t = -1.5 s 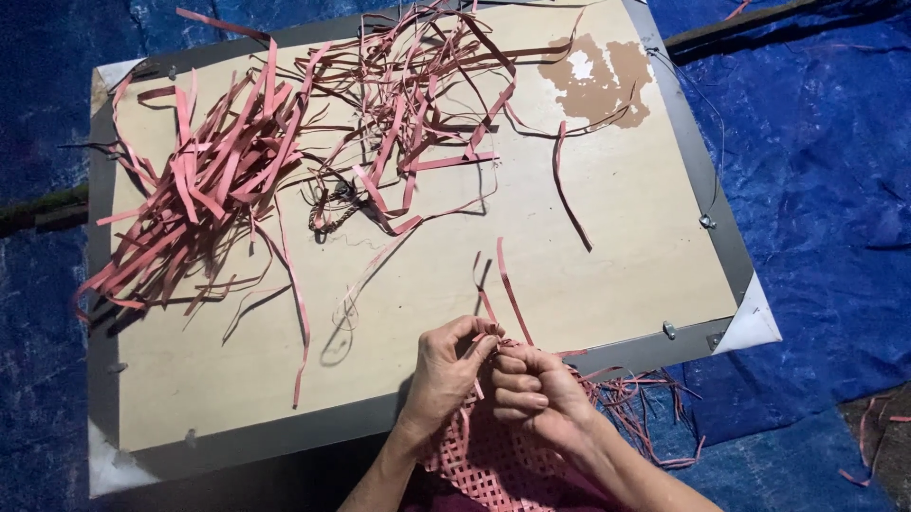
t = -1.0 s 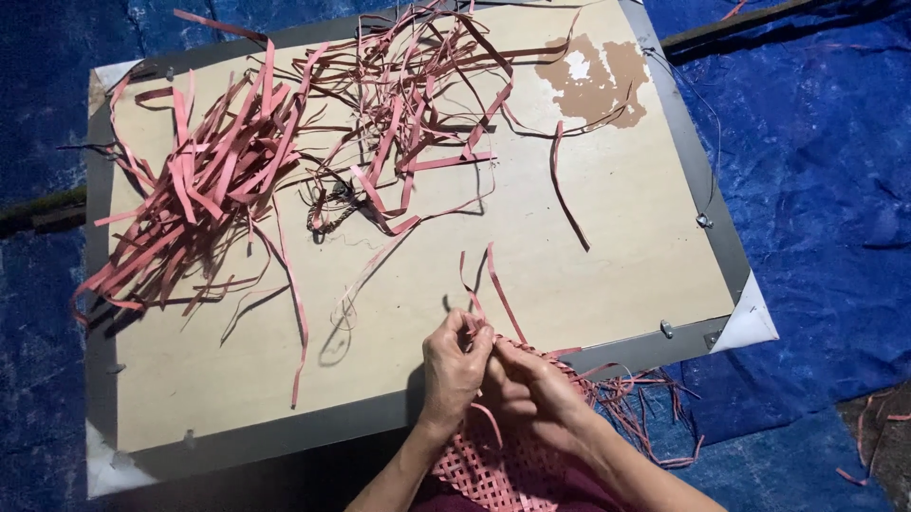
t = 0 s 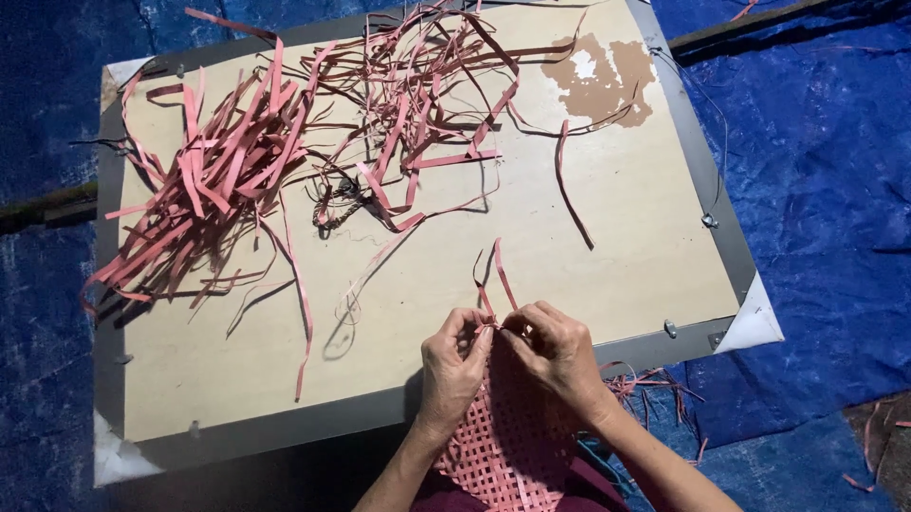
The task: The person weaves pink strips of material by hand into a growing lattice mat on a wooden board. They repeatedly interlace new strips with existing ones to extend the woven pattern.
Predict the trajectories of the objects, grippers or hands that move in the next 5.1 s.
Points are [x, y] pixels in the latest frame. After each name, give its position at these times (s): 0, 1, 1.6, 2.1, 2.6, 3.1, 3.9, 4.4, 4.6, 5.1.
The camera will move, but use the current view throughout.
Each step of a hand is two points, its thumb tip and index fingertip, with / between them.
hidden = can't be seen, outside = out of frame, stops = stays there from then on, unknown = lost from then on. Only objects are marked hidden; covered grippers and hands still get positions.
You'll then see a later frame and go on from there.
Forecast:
left hand: [491, 328]/[491, 326] [479, 328]/[486, 318] [483, 332]/[486, 324] [483, 329]/[488, 323] [490, 331]/[491, 331] [495, 341]/[500, 339] [497, 347]/[496, 344] [496, 345]/[490, 359] [491, 348]/[490, 354] [500, 354]/[490, 365]
right hand: [501, 333]/[505, 327] [491, 319]/[484, 319] [491, 314]/[483, 320] [491, 322]/[487, 316] [506, 327]/[509, 331] [512, 337]/[516, 347] [504, 333]/[520, 349] [508, 339]/[513, 345] [512, 338]/[522, 342] [518, 353]/[517, 355]

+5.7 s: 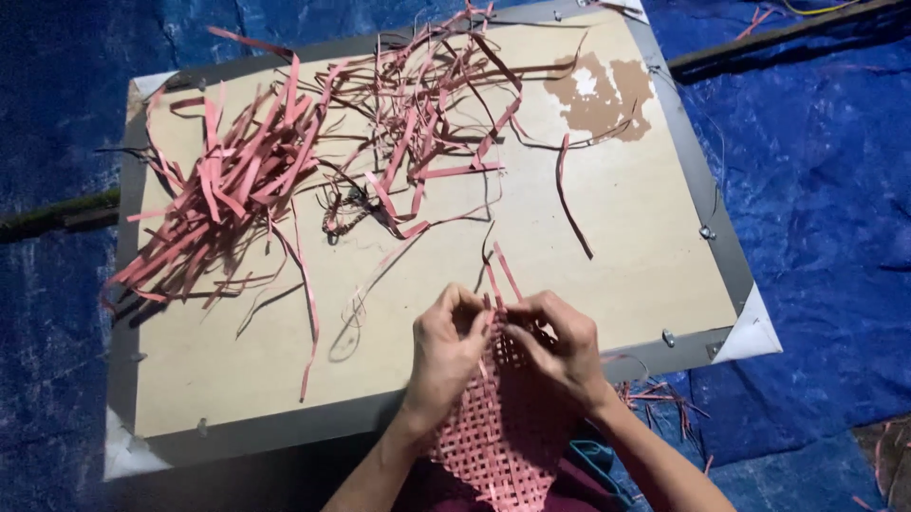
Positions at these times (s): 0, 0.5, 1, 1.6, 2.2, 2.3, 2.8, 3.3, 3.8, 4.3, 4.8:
pink woven lattice mat: [501, 420] [490, 367] [497, 370] [499, 372] [502, 375] [503, 374] [510, 367] [516, 359] [511, 364] stops
left hand: [492, 317]/[489, 314] [469, 281]/[466, 262] [481, 274]/[476, 276] [477, 285]/[477, 280] [482, 289]/[483, 288] [491, 292]/[489, 290] [483, 291]/[478, 294] [483, 283]/[479, 281] [486, 289]/[480, 296] [489, 288]/[482, 298] [482, 315]/[495, 302]
right hand: [500, 331]/[506, 310] [478, 281]/[477, 261] [489, 289]/[489, 280] [488, 284]/[486, 271] [494, 282]/[492, 270] [495, 282]/[497, 269] [585, 323]/[583, 350] [531, 443]/[555, 435] [514, 302]/[510, 276] [527, 269]/[514, 267] [498, 277]/[495, 277]

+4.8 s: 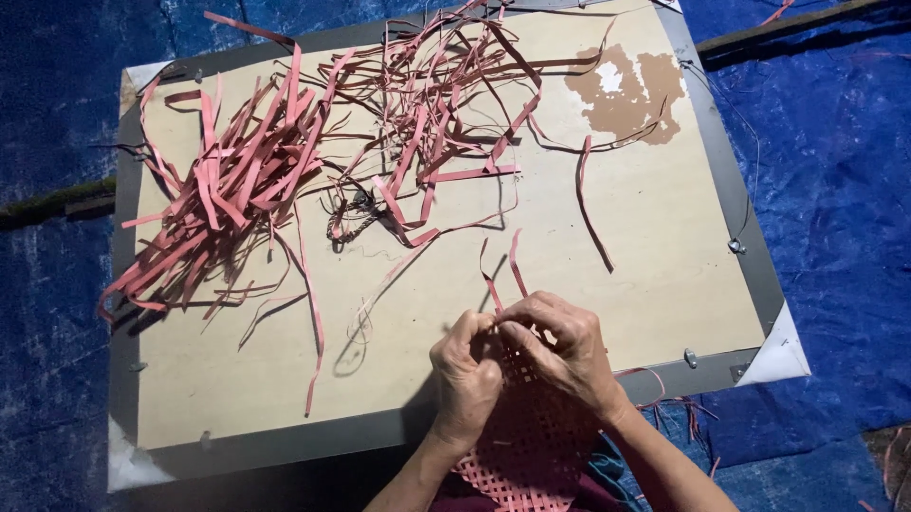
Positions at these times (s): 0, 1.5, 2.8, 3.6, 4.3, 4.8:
left hand: [482, 354]/[497, 344] [495, 330]/[499, 325] [499, 327]/[500, 330] [504, 330]/[500, 332] [503, 327]/[498, 331] [499, 324]/[495, 330]
right hand: [501, 324]/[497, 322] [513, 322]/[517, 324] [522, 328]/[522, 309] [524, 329]/[512, 302] [513, 334]/[504, 307] [519, 341]/[509, 318]

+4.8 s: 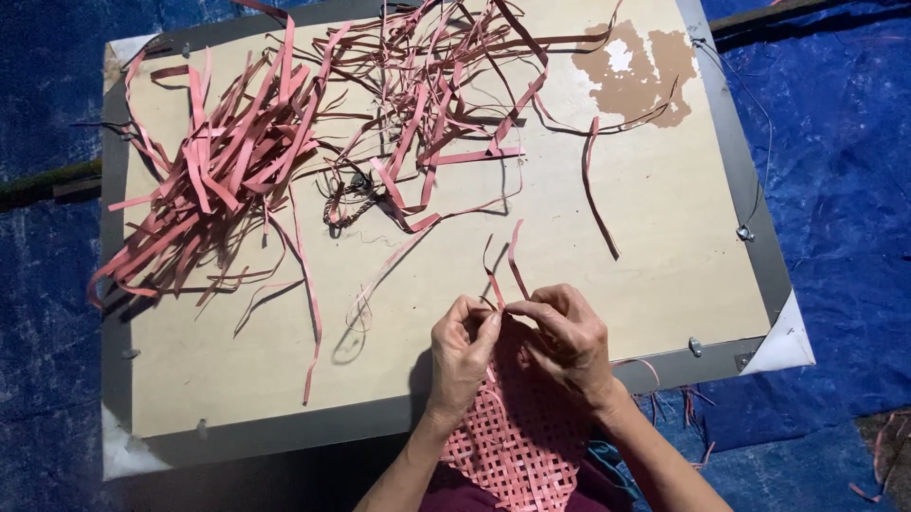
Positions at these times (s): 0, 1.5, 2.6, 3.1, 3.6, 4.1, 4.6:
left hand: [500, 314]/[496, 320] [501, 320]/[499, 316] [494, 319]/[489, 321] [511, 332]/[510, 325] [497, 313]/[496, 321] [502, 331]/[499, 320] [479, 330]/[478, 337]
right hand: [520, 331]/[510, 308] [512, 313]/[512, 313] [500, 313]/[508, 312] [526, 329]/[523, 332] [507, 333]/[505, 330] [515, 329]/[514, 332] [496, 329]/[504, 329]

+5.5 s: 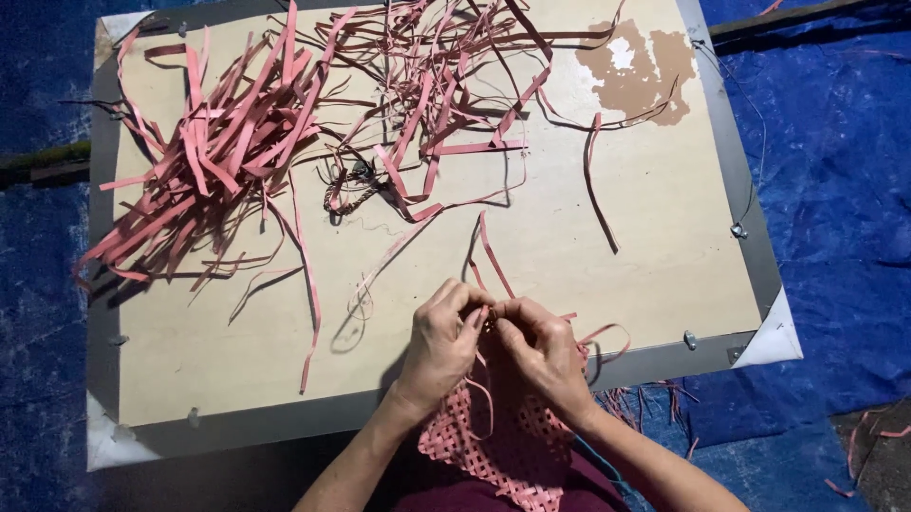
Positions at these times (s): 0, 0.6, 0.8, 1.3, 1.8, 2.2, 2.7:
left hand: [479, 310]/[491, 305] [481, 304]/[488, 291] [480, 304]/[480, 283] [497, 298]/[495, 286] [499, 308]/[499, 298] [500, 300]/[502, 292] [491, 305]/[507, 301]
right hand: [499, 323]/[484, 312] [512, 299]/[505, 287] [513, 294]/[503, 284] [507, 306]/[509, 298] [514, 299]/[516, 297] [514, 292]/[518, 295] [508, 301]/[504, 291]

